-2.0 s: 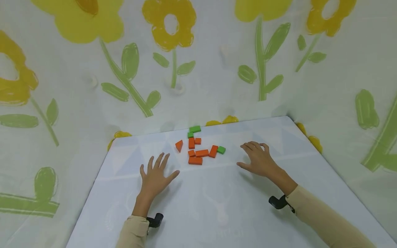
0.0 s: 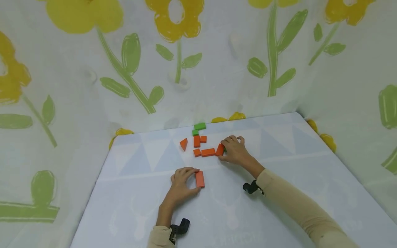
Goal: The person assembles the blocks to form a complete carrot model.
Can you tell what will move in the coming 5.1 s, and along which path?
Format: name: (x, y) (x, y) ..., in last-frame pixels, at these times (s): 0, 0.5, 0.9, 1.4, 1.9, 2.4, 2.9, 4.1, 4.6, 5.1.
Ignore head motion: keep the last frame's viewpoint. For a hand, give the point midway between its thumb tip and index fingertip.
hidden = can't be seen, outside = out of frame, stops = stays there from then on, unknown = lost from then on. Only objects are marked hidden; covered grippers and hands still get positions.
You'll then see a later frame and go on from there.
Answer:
orange rectangular block: (220, 150) (220, 152) (211, 172) (207, 178) stops
orange rectangular block: (208, 152) (208, 152) (208, 152) (208, 152) (208, 152) (209, 150) (209, 151) (214, 173) (214, 177) (215, 177)
right hand: (219, 151) (218, 153) (209, 173) (205, 179) (208, 158) (209, 153) (208, 152) (214, 175) (214, 178) (213, 167)

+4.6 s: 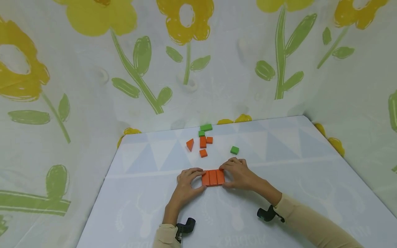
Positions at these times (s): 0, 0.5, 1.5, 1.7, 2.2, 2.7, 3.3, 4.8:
small orange square block: (203, 153) (203, 153) (203, 153) (203, 153) (209, 160) (211, 181) (212, 190) (211, 190)
right hand: (219, 179) (219, 168) (202, 154) (203, 154) (208, 162) (210, 183) (211, 192) (216, 149)

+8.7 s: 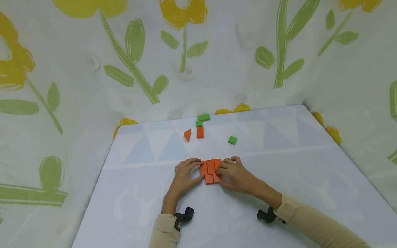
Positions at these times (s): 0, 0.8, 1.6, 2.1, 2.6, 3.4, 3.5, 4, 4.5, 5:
orange rectangular block: (200, 132) (200, 132) (200, 133) (201, 135) (210, 143) (215, 180) (215, 183) (214, 187) stops
right hand: (217, 180) (213, 156) (201, 129) (205, 135) (215, 146) (221, 181) (221, 184) (219, 188) (220, 188) (207, 152)

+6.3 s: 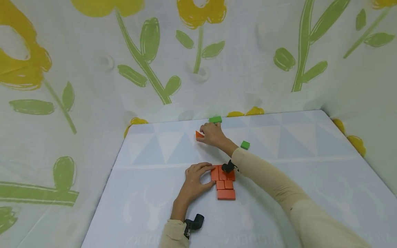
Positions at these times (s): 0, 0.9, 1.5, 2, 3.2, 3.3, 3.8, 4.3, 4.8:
orange triangular block: (199, 136) (211, 149) (225, 183) (227, 201) stops
green rectangular block: (215, 120) (215, 120) (215, 120) (215, 120) (215, 120) (215, 120) (215, 120) (216, 120) (224, 126)
right hand: (198, 137) (209, 151) (223, 184) (226, 203) (225, 158) (225, 148) (220, 122) (218, 120) (225, 126)

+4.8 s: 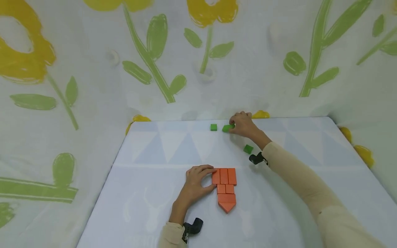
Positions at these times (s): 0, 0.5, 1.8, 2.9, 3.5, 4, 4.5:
green rectangular block: (228, 128) (222, 148) (224, 165) stops
small green square block: (213, 127) (213, 127) (213, 127) (213, 132) (214, 154) (214, 159) (214, 159)
right hand: (229, 129) (225, 149) (225, 150) (214, 132) (215, 153) (215, 159) (235, 147)

